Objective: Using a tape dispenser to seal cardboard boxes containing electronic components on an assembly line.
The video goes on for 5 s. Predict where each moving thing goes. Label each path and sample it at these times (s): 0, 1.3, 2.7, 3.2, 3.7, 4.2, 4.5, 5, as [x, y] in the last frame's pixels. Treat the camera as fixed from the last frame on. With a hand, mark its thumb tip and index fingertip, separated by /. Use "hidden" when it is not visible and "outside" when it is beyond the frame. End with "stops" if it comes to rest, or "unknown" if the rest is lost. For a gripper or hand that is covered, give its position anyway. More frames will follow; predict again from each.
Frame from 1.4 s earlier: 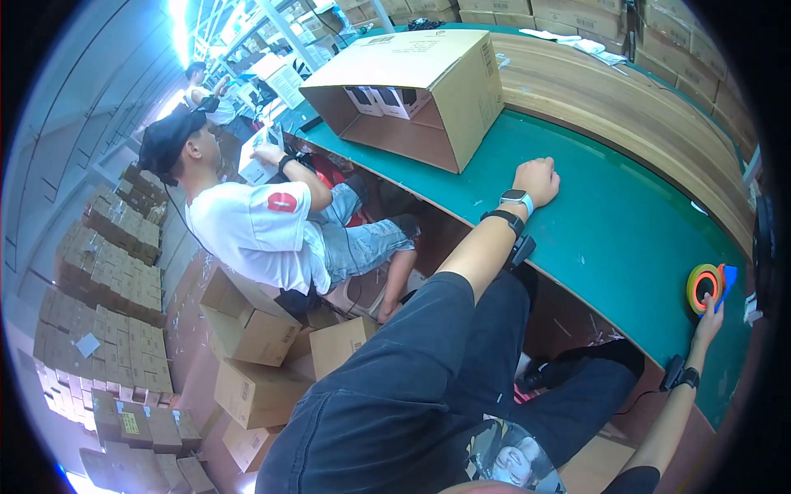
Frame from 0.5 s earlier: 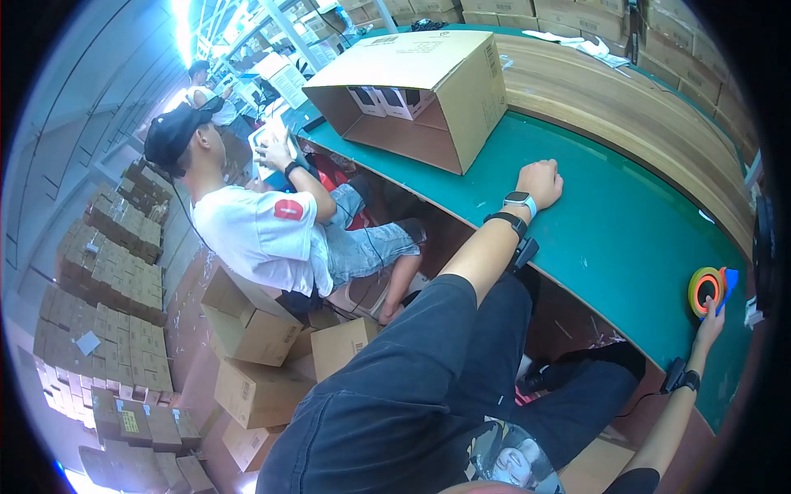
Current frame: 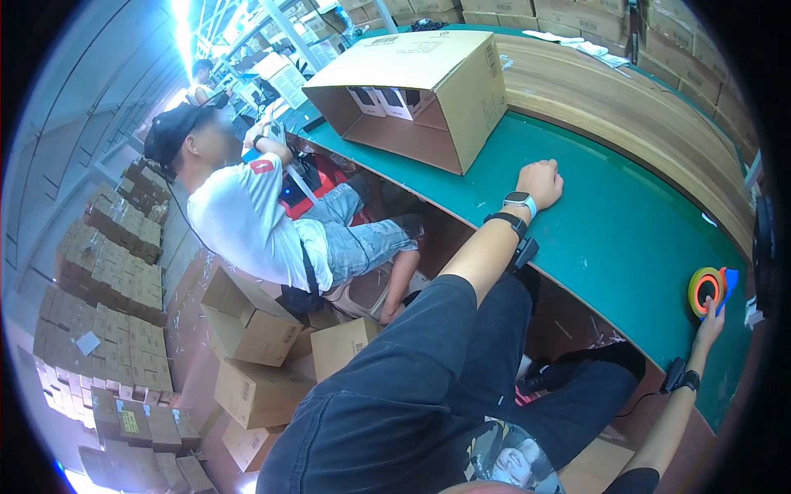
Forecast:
blue and orange tape dispenser with yellowish tape roll: [711, 290] [709, 293] [716, 310] [711, 294] [708, 291] stops
left hand: [558, 175]/[553, 174] [465, 155]/[464, 154] [393, 128]/[393, 121] [548, 214]/[537, 220] [547, 223]/[531, 229] [550, 227]/[536, 231] [549, 228]/[538, 230] [548, 197]/[537, 201]
right hand: [712, 296]/[711, 294] [709, 298]/[711, 293] [718, 316]/[717, 313] [711, 298]/[713, 295] [708, 297]/[712, 294] [709, 296]/[712, 293] [708, 297]/[711, 296] [709, 292]/[712, 288]

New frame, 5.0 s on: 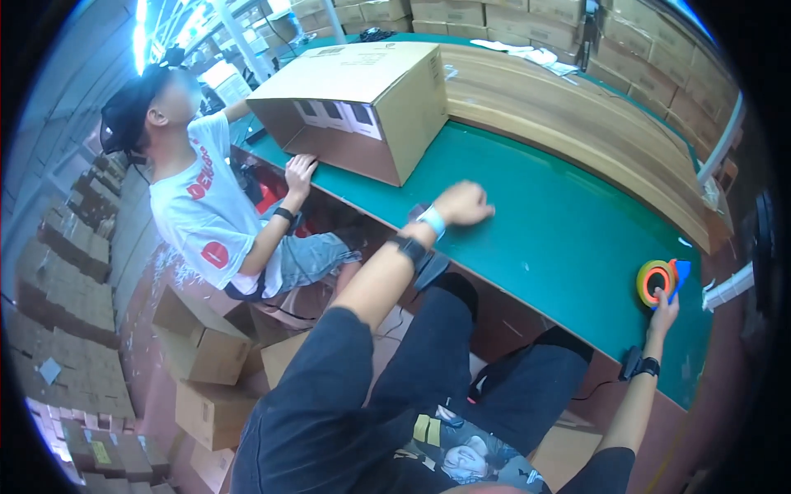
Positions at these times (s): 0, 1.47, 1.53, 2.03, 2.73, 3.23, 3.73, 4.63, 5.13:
large cardboard carton of product boxes: [355, 107] [355, 107] [355, 107] [355, 107] [355, 107] [355, 107] [355, 107] [370, 100] [419, 113]
white product box with black device picture: hidden [212, 159] [212, 159] [212, 159] [212, 159] [212, 159] [353, 138] [539, 180] [626, 216]

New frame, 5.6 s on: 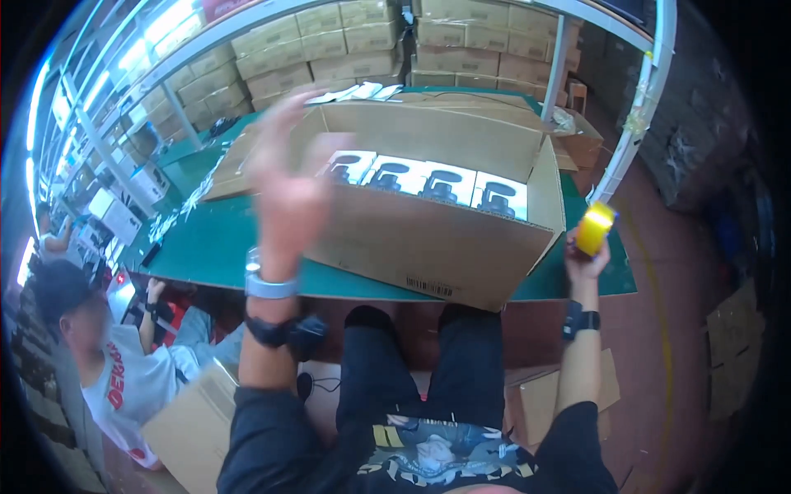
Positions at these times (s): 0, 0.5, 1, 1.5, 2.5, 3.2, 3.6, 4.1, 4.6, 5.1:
blue and orange tape dispenser with yellowish tape roll: [595, 227] [518, 177] [527, 179] [556, 64] [467, 173] [472, 174] [422, 178] [427, 179] [426, 179] [419, 181]
large cardboard carton of product boxes: [418, 207] [400, 216] [400, 210] [418, 217] [436, 226] [430, 228] [417, 232] [414, 222] stops
left hand: [336, 142]/[316, 105] [249, 158]/[284, 162] [255, 196]/[291, 200] [337, 199]/[306, 186] [395, 186]/[377, 173] [408, 136]/[402, 173] [346, 212]/[345, 230] [322, 184]/[340, 203] [314, 184]/[313, 181] [330, 208]/[329, 199]
right hand: [601, 224]/[587, 209] [534, 177]/[496, 173] [540, 174]/[507, 175] [565, 63]/[538, 54] [480, 184]/[463, 152] [492, 188]/[475, 145] [432, 183]/[422, 157] [436, 183]/[426, 155] [435, 185]/[426, 158] [429, 183]/[418, 158]

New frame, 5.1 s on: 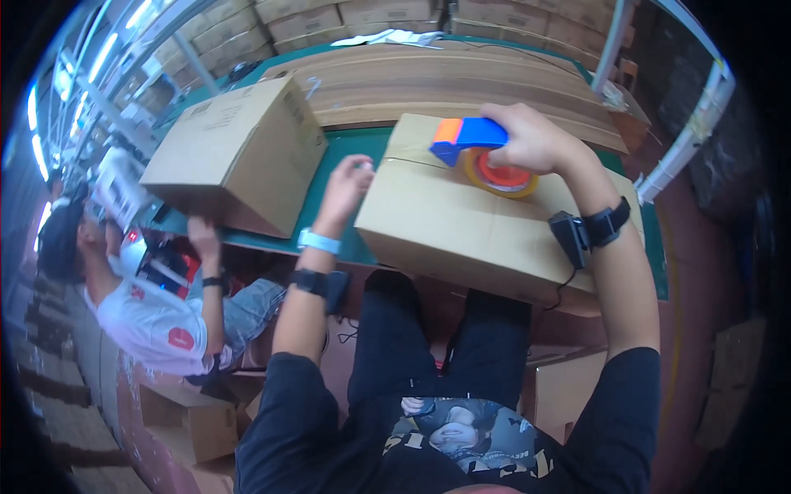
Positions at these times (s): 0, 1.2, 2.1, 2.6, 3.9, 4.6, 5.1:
blue and orange tape dispenser with yellowish tape roll: [486, 154] [647, 255] [636, 199] [661, 210] [659, 327] [621, 335] [616, 341]
large cardboard carton of product boxes: [488, 207] [566, 227] [555, 229] [549, 228] [540, 215] stops
left hand: [373, 169]/[372, 158] [595, 258]/[610, 203] [572, 325]/[616, 278] [581, 300]/[621, 260] [634, 305]/[643, 270] [616, 301]/[625, 290] [604, 303]/[620, 301]
right hand: [498, 160]/[485, 126] [648, 269]/[639, 240] [642, 177]/[633, 179] [665, 189]/[660, 193] [680, 333]/[665, 289] [652, 340]/[630, 285] [643, 348]/[630, 289]

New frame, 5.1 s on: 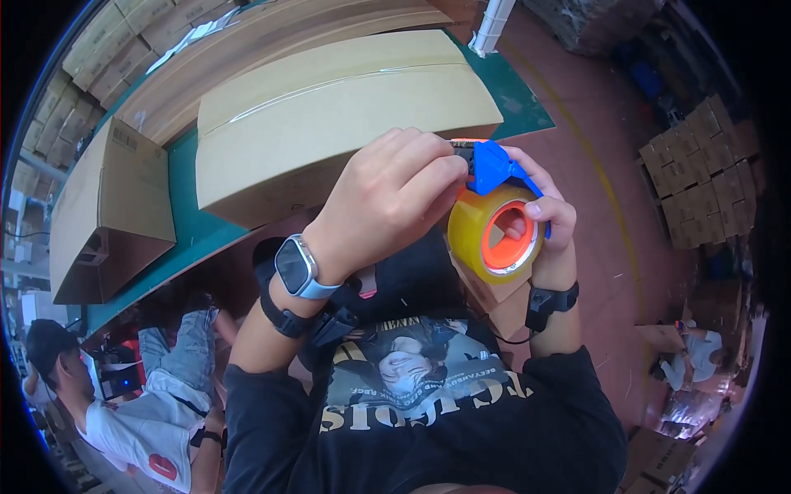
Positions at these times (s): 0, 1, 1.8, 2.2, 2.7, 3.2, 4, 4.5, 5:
blue and orange tape dispenser with yellowish tape roll: [496, 212] [496, 223] [482, 221] [483, 222] [476, 224] [468, 228] [456, 242] [453, 230] [451, 235]
left hand: [445, 180]/[455, 169] [454, 195]/[469, 184] [443, 197]/[437, 176] [447, 209]/[442, 185] [441, 198]/[444, 184] [425, 202]/[430, 187] [416, 220]/[425, 204] [420, 212]/[418, 187] [423, 222]/[422, 209]
right hand: [534, 207]/[487, 149] [536, 220]/[486, 167] [527, 218]/[477, 160] [523, 221]/[476, 160] [521, 216]/[464, 176] [508, 218]/[456, 185] [496, 227]/[444, 196] [498, 219]/[444, 186] [490, 225]/[446, 187]

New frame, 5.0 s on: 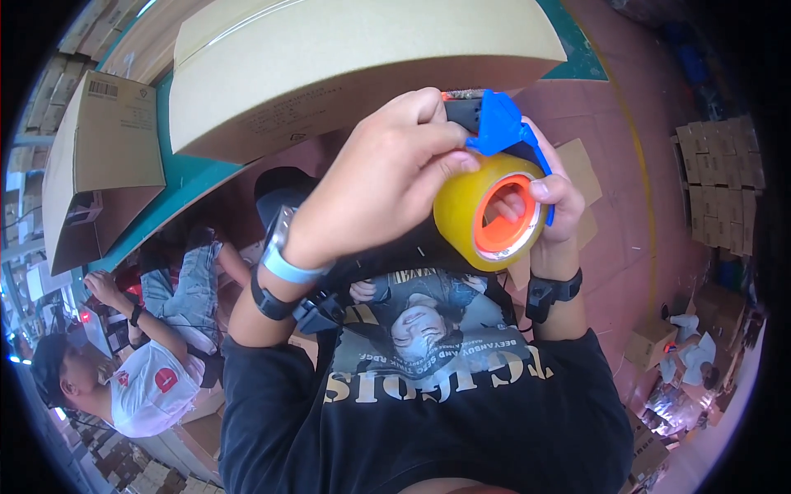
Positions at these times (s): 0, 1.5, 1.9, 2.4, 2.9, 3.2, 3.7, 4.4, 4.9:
blue and orange tape dispenser with yellowish tape roll: [493, 185] [659, 23] [624, 20] [642, 196] [600, 110] [517, 199] [580, 205] outside [521, 192]
large cardboard carton of product boxes: [356, 59] [356, 59] [356, 37] [361, 19] outside outside [321, 12] [303, 32] [321, 99]

